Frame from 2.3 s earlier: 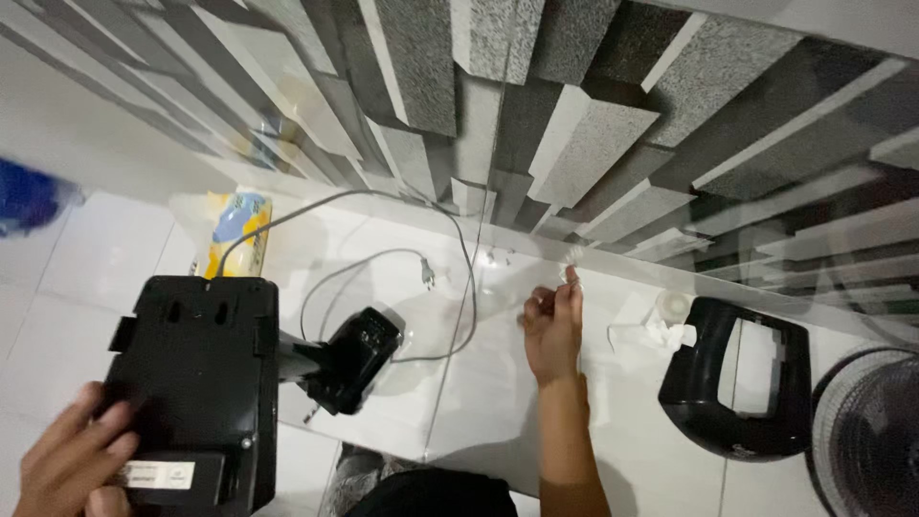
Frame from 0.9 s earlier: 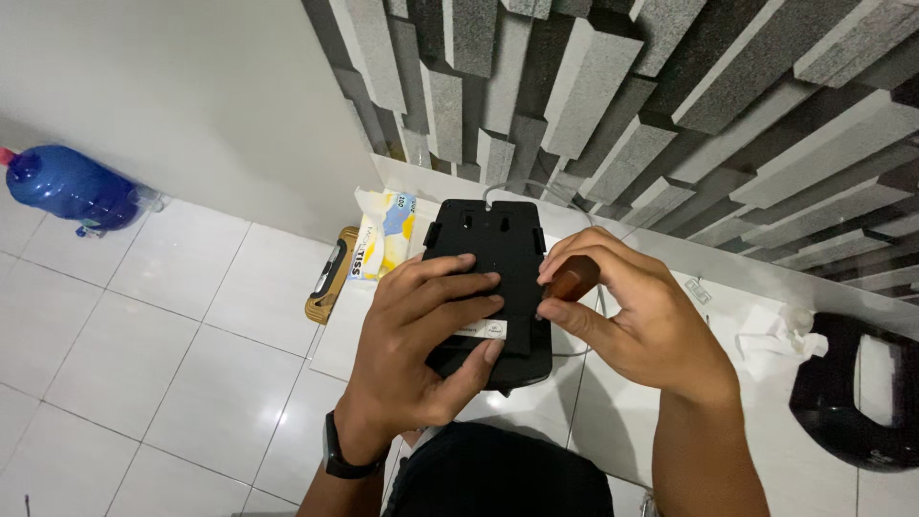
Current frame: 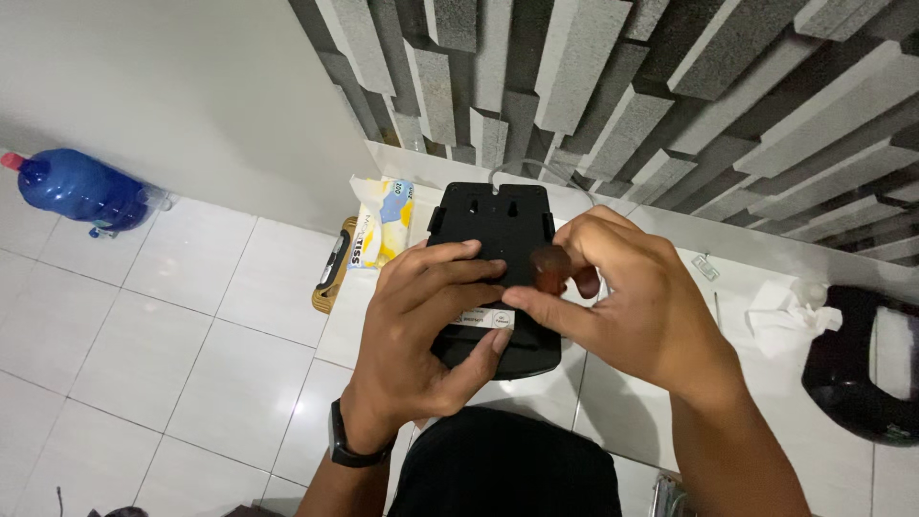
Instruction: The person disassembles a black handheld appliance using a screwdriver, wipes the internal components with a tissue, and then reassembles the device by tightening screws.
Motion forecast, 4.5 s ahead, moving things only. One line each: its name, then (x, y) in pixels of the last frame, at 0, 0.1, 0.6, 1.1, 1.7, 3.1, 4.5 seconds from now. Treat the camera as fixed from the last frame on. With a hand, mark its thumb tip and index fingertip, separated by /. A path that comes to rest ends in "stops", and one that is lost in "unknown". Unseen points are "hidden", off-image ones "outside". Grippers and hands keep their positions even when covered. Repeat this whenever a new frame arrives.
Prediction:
left hand: (501, 334)/(497, 296) (500, 332)/(496, 296) (488, 308)/(485, 294) (553, 286)/(562, 233) (554, 298)/(554, 254) (550, 324)/(541, 222) (542, 313)/(536, 189)
right hand: (513, 306)/(563, 279) (517, 308)/(565, 286) (534, 316)/(537, 289) (540, 301)/(555, 291) (551, 318)/(533, 298) (569, 312)/(530, 272) (545, 315)/(533, 271)

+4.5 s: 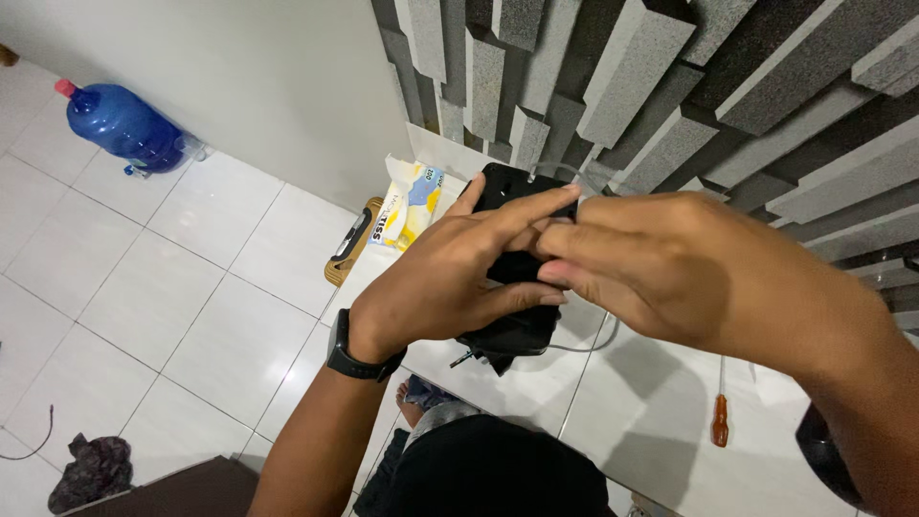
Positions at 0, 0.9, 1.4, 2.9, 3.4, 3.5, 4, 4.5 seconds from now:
stubby brown-handled screwdriver: hidden hidden (553, 253) (562, 277) (556, 282) stops
left hand: (555, 304)/(572, 184) (548, 296)/(565, 173) (551, 304)/(571, 186) (560, 305)/(579, 203) (549, 371)/(524, 234) (543, 378)/(493, 238) (521, 355)/(468, 241) (525, 322)/(459, 221)
right hand: (561, 301)/(555, 259) (549, 292)/(525, 256) (546, 294)/(526, 250) (574, 301)/(541, 267) (562, 311)/(555, 265) (560, 310)/(547, 265) (573, 311)/(548, 278) (554, 292)/(546, 259)

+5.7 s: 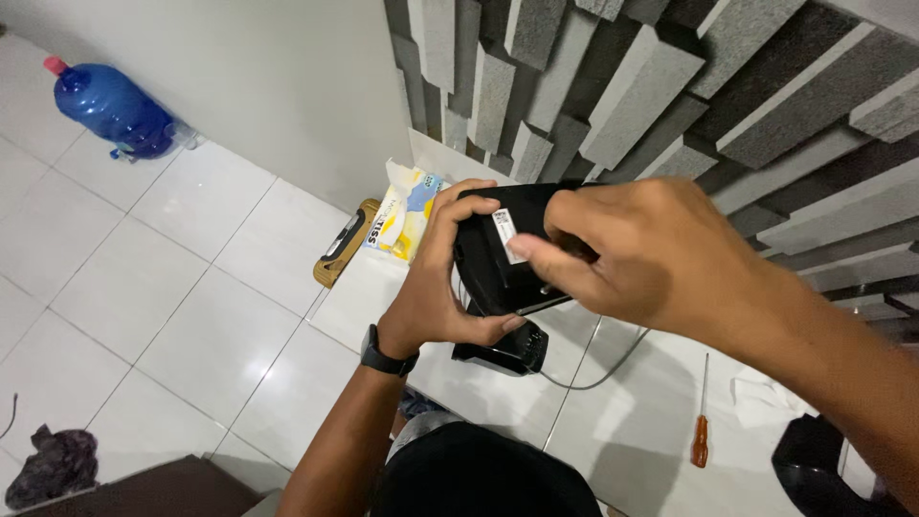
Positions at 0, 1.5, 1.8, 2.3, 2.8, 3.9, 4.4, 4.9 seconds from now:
stubby brown-handled screwdriver: hidden hidden (564, 264) (566, 255) (571, 260) (565, 261) (573, 256) (581, 253)
right hand: (528, 256)/(571, 244) (549, 279)/(540, 243) (572, 262)/(580, 234) (577, 260)/(573, 220) (582, 270)/(576, 215) (582, 273)/(574, 250) (585, 270)/(590, 236) (568, 270)/(574, 225)

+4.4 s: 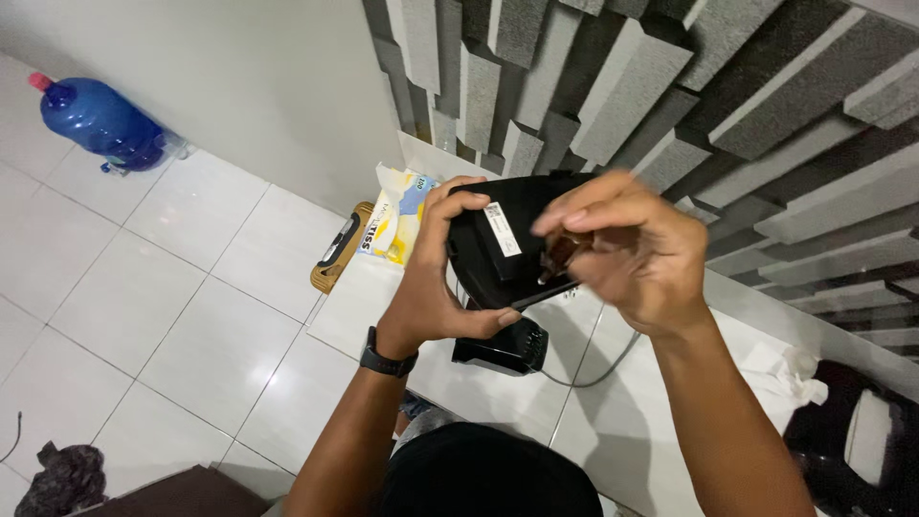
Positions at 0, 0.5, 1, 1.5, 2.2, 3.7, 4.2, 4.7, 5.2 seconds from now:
stubby brown-handled screwdriver: (559, 253) (568, 249) (574, 240) (572, 240) (570, 243) (573, 236) (573, 249) (623, 254) (618, 277)
right hand: (572, 266)/(575, 231) (555, 267)/(559, 221) (552, 256)/(576, 211) (557, 246)/(570, 215) (571, 250)/(573, 226) (581, 251)/(573, 198) (566, 262)/(552, 232) (613, 241)/(587, 243) (542, 298)/(544, 284)

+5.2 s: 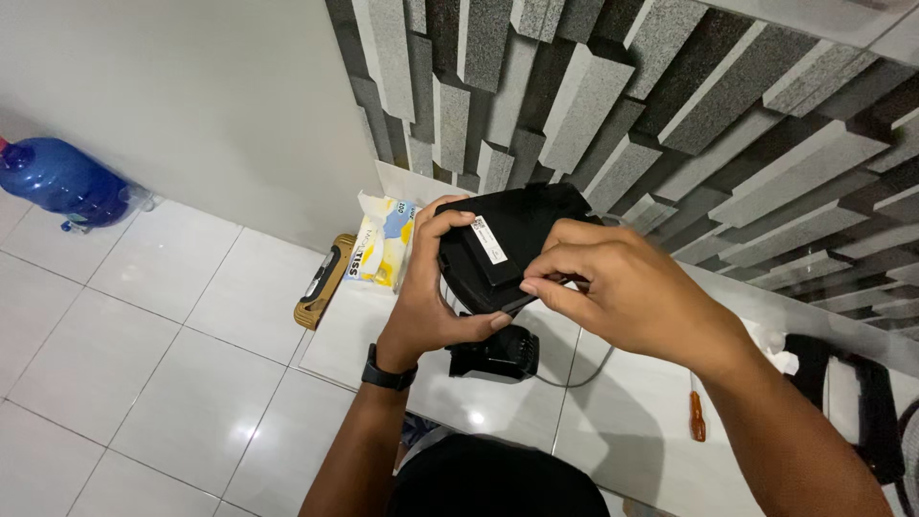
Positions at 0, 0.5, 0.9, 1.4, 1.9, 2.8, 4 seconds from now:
black appliance body with grey cord: (514, 251) (516, 251) (510, 249) (498, 274) (464, 293) (494, 262) (479, 265)
black cover plate with white label: (518, 240) (522, 240) (534, 237) (603, 248) (559, 266) (501, 235) (525, 227)
stubby brown-handled screwdriver: (594, 266) (593, 286) (708, 290) (666, 317) (642, 312) hidden (590, 210)
small silver screw: (524, 283) (534, 274) (658, 260) hidden hidden hidden hidden
left hand: (507, 316)/(467, 214) (511, 323)/(472, 219) (500, 328)/(456, 219) (498, 341)/(440, 260) (449, 316)/(403, 270) (506, 348)/(418, 224) (502, 350)/(406, 220)
right hand: (530, 294)/(529, 282) (546, 292)/(542, 274) (667, 267)/(675, 263) (644, 306)/(646, 302) (625, 303)/(625, 300) (475, 303)/(514, 292) (537, 228)/(571, 256)

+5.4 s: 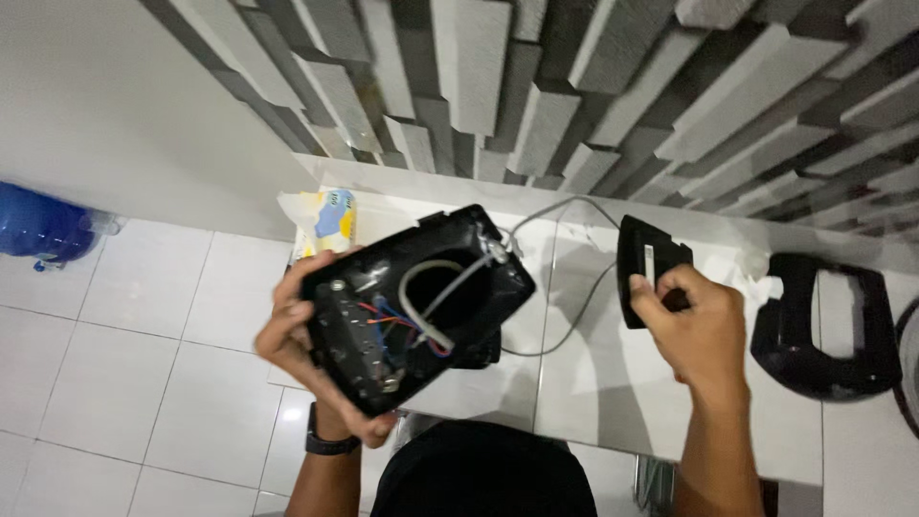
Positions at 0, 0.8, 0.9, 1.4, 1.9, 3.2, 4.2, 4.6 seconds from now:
black appliance body with grey cord: (414, 309) (411, 308) (422, 312) (426, 325) (420, 327) (449, 296) (452, 281) (453, 278)
black cover plate with white label: (653, 269) (602, 320) (612, 320) (605, 317) stops
left hand: (399, 407)/(304, 305) (411, 416)/(275, 308) (416, 419)/(275, 308) (399, 431)/(279, 313) (327, 433)/(280, 300) (331, 338)/(284, 283) (330, 309)/(316, 285) (333, 305)/(318, 277)
right hand: (637, 287)/(653, 308) (567, 322)/(589, 334) (558, 318)/(575, 322) (442, 349)/(447, 303) (451, 322)/(453, 284) (456, 314)/(454, 274) (455, 296)/(453, 252) (458, 296)/(456, 252)

